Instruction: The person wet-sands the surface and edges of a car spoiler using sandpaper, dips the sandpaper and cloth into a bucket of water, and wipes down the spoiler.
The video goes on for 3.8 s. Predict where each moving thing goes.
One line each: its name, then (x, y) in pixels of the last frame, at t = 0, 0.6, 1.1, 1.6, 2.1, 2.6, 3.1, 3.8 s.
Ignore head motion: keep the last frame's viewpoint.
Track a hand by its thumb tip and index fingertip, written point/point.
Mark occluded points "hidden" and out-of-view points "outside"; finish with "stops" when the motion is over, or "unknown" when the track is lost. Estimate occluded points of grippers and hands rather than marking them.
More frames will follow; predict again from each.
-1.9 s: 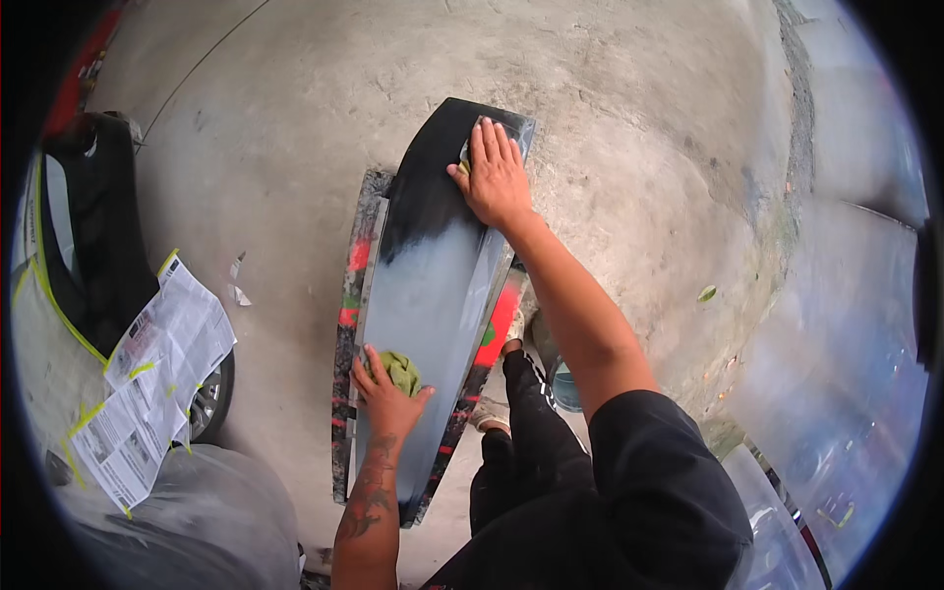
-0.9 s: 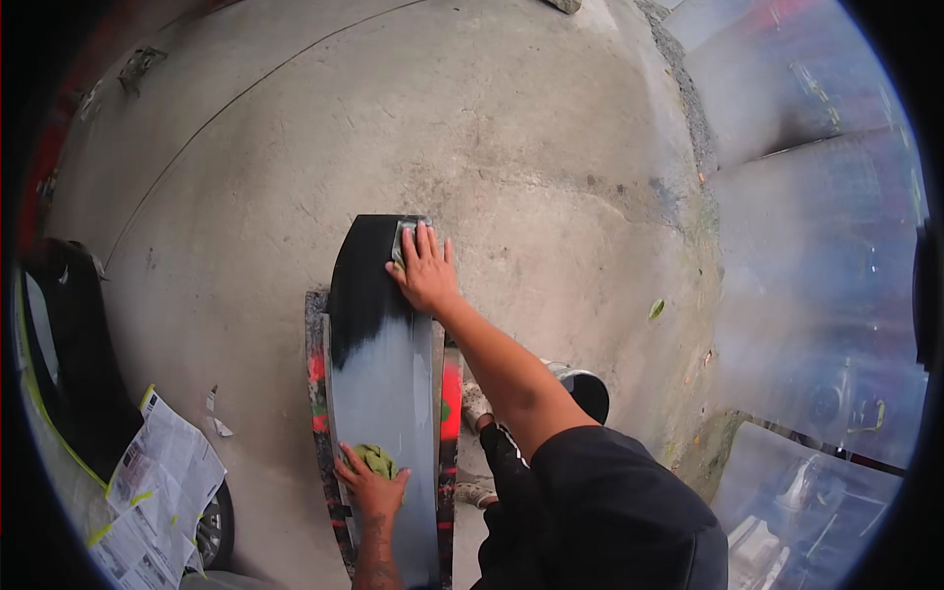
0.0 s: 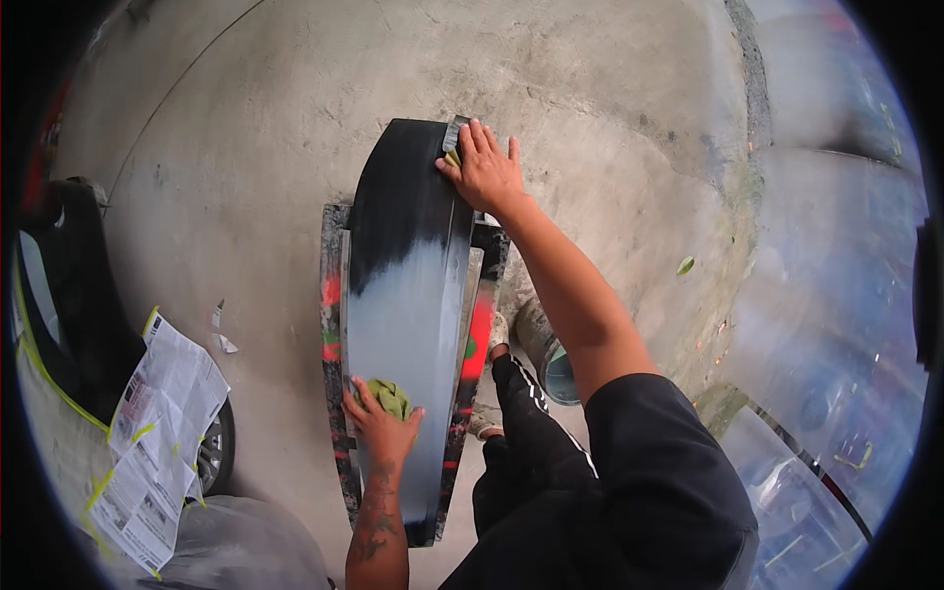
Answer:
dark gray sandpaper pad: (459, 142) (431, 204) (439, 269) (405, 306) (407, 287) (375, 290) (387, 196) (408, 151)
right hand: (441, 160)/(468, 119) (416, 237)/(433, 180) (431, 300)/(433, 248) (405, 339)/(396, 288) (404, 325)/(388, 277) (371, 329)/(352, 282) (366, 222)/(368, 171) (394, 172)/(401, 134)

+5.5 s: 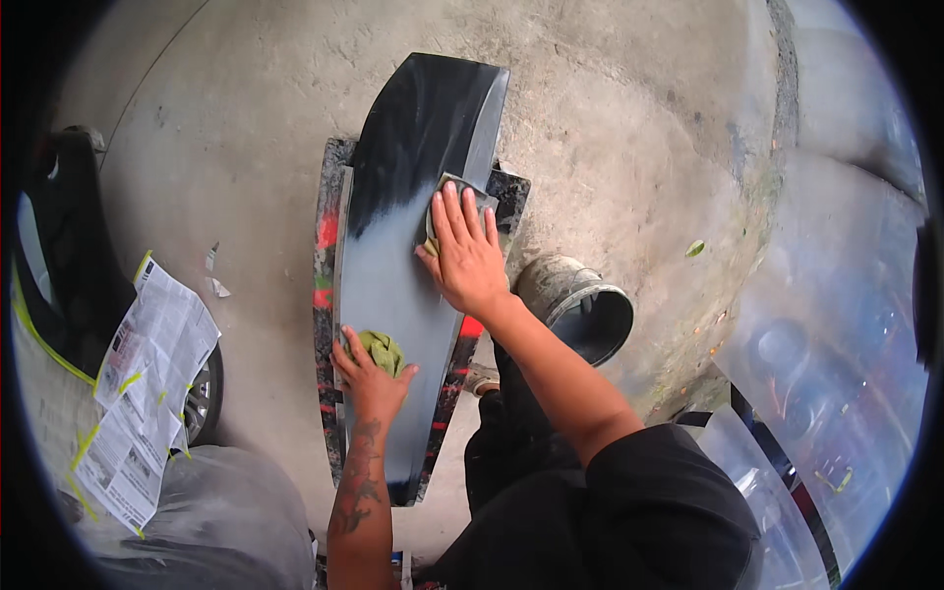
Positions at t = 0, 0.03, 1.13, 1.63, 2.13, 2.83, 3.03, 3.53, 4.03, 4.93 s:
green cloth: (378, 354) (379, 353) (372, 380) (368, 486) (389, 482) stops
dark gray sandpaper pad: (459, 211) (458, 218) (416, 247) (383, 455) (376, 466) (393, 455) (415, 412) (416, 432) (417, 437) (405, 469)
left hand: (411, 366)/(342, 324) (412, 367)/(343, 324) (377, 388)/(352, 384) (373, 486)/(357, 487) (412, 477)/(366, 481) stops
right hand: (426, 222)/(448, 169) (422, 255)/(438, 201) (400, 268)/(391, 222) (400, 467)/(370, 457) (389, 475)/(360, 468) (412, 463)/(380, 457) (415, 418)/(395, 400) (428, 435)/(400, 428) (430, 440)/(402, 433) (424, 472)/(394, 472)

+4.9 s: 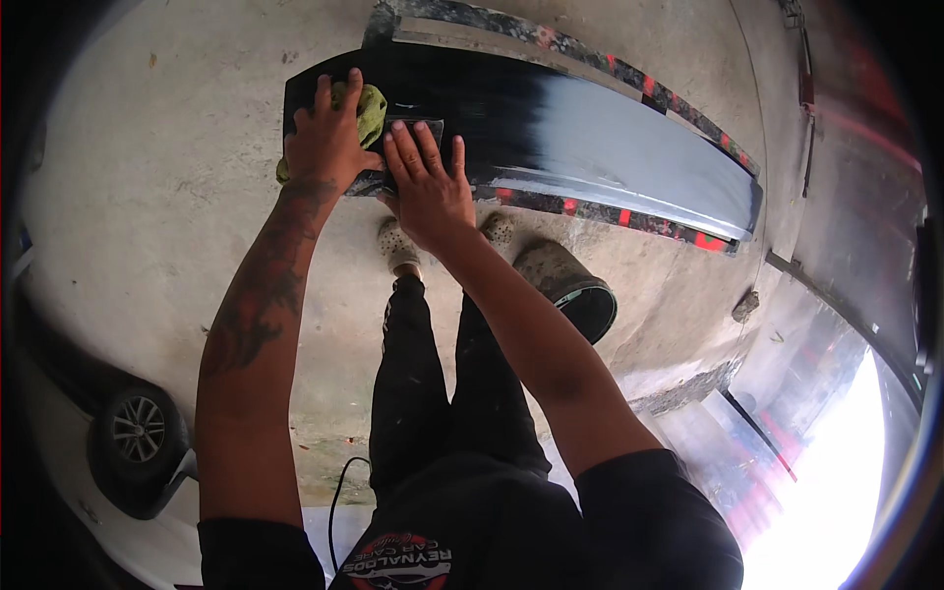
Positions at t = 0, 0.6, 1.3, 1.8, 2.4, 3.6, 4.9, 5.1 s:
dark gray sandpaper pad: (415, 149) (427, 119) (596, 149) (576, 111) (602, 112) (590, 179) (411, 121) (591, 118)
right hand: (398, 187)/(409, 127) (404, 157)/(418, 97) (550, 158)/(597, 121) (535, 119)/(572, 82) (560, 107)/(599, 82) (549, 178)/(597, 154) (398, 158)/(408, 103) (550, 120)/(591, 89)

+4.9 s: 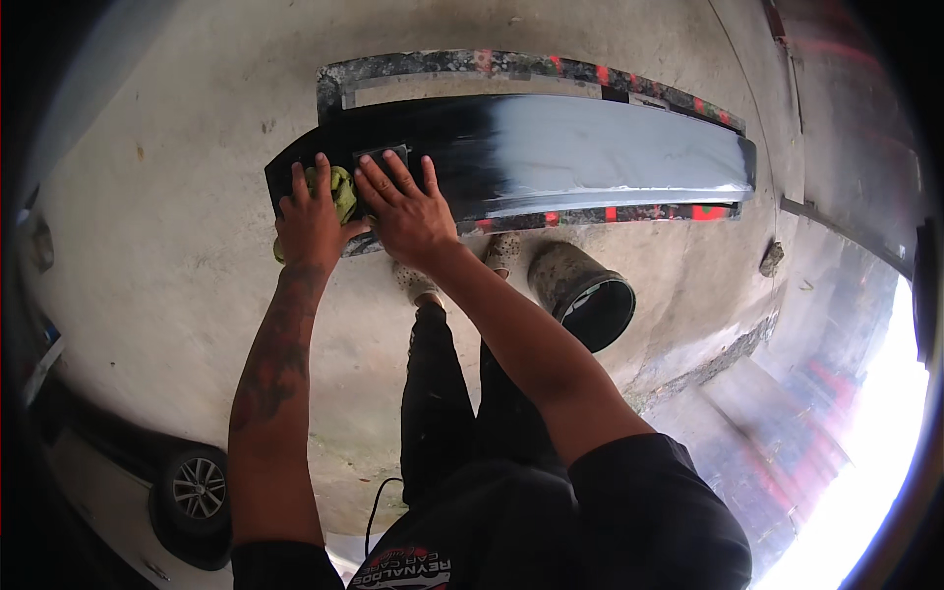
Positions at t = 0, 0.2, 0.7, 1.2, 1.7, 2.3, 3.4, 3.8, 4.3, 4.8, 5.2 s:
green cloth: (332, 195) (332, 197) (320, 202) (311, 212) (612, 158) (490, 136) (486, 139) (471, 137) (469, 137) (467, 140) (562, 141)
dark gray sandpaper pad: (382, 176) (550, 126) (496, 126) (423, 174) (566, 147) (675, 140) (733, 157) (618, 143) (630, 164) (674, 151) (720, 148)
left hand: (360, 221)/(321, 148) (361, 222)/(319, 150) (347, 229)/(308, 160) (321, 226)/(301, 181) (610, 166)/(610, 144) (494, 187)/(503, 89) (488, 193)/(498, 87) (473, 194)/(484, 87) (473, 190)/(483, 84) (472, 192)/(471, 90) (557, 191)/(568, 97)
right hand: (379, 212)/(375, 160) (511, 138)/(542, 96) (453, 143)/(487, 95) (393, 212)/(413, 156) (449, 205)/(452, 166) (655, 127)/(681, 123) (724, 142)/(738, 142) (600, 162)/(621, 124) (608, 170)/(634, 142) (656, 138)/(680, 134) (710, 140)/(724, 132)

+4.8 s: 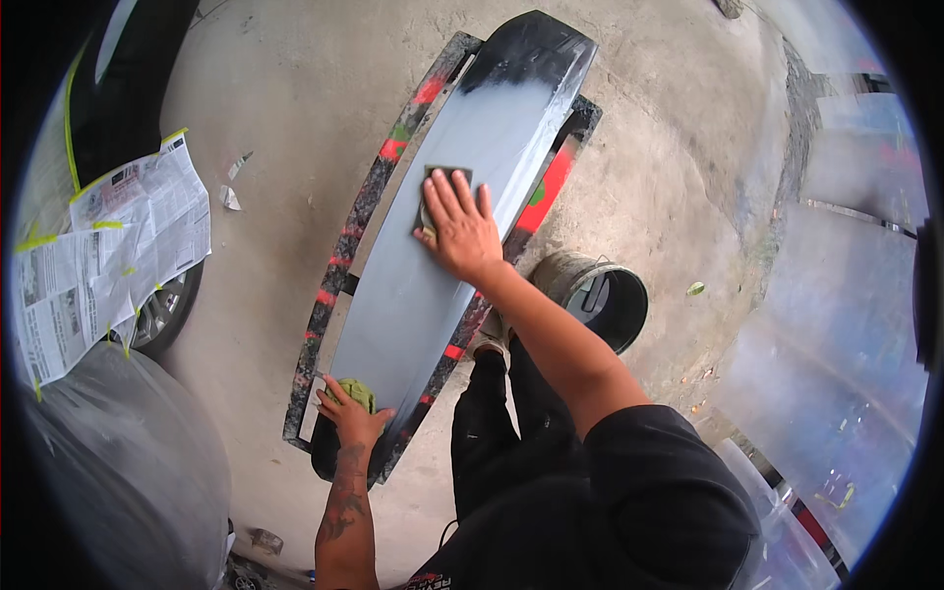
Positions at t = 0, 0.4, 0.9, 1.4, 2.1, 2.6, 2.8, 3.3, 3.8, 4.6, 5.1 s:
green cloth: (354, 398) (376, 349) (374, 369) (370, 372) (371, 367) (380, 339) (376, 332) (338, 419) (319, 483) (360, 456) (358, 458)
dark gray sandpaper pad: (445, 199) (483, 93) (493, 76) (523, 36) (568, 56) (519, 139) (463, 211) (397, 340) (386, 380) (368, 461) (357, 469)
left hand: (390, 410)/(322, 376) (416, 368)/(343, 324) (414, 381)/(335, 340) (413, 384)/(334, 347) (412, 381)/(333, 341) (423, 366)/(344, 312) (373, 356)/(340, 310) (341, 424)/(329, 411) (308, 473)/(312, 471) (340, 452)/(340, 435) (337, 453)/(339, 445)
right hand: (417, 228)/(430, 176) (461, 115)/(464, 73) (475, 105)/(477, 64) (500, 47)/(512, 19) (542, 59)/(564, 41) (491, 162)/(507, 115) (431, 235)/(449, 188) (387, 362)/(376, 326) (376, 398)/(366, 368) (387, 470)/(360, 464) (378, 473)/(352, 471)

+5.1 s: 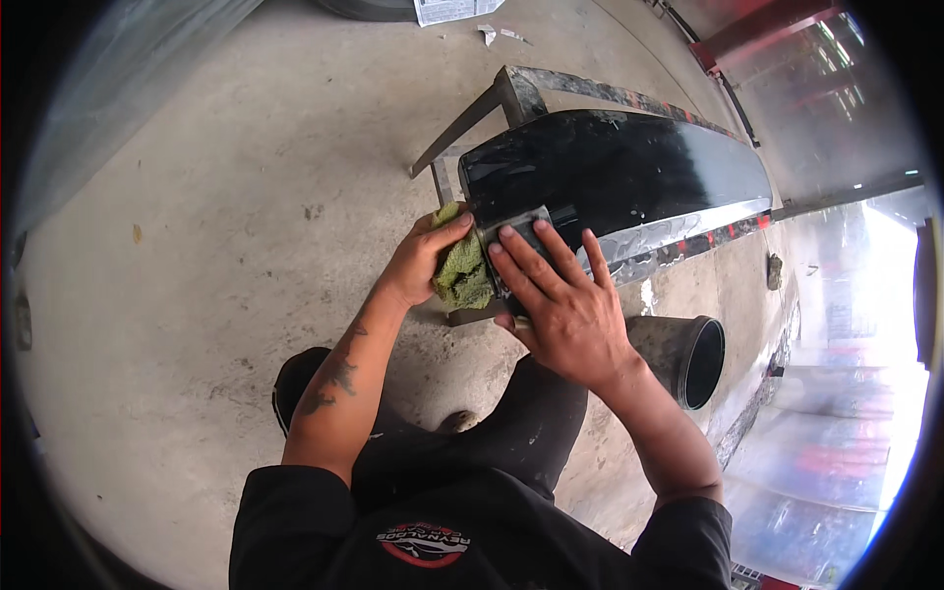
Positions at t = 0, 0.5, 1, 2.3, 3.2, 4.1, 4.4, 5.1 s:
green cloth: (462, 264) (472, 262) (466, 265) (472, 253) (453, 257) (454, 244) (445, 240) (452, 230)
dark gray sandpaper pad: (518, 248) (497, 177) (499, 181) (508, 182) (506, 168) (519, 226) (509, 216) (517, 257)
left hand: (466, 207)/(485, 205) (477, 211)/(492, 207) (478, 216)/(491, 210) (477, 206)/(496, 196) (448, 216)/(491, 188) (435, 198)/(490, 173) (427, 198)/(481, 168) (432, 189)/(482, 156)
right hand: (507, 308)/(501, 240) (495, 239)/(482, 179) (503, 222)/(505, 161) (520, 251)/(490, 194) (522, 239)/(500, 219) (534, 267)/(508, 250) (529, 260)/(499, 239) (526, 306)/(523, 294)

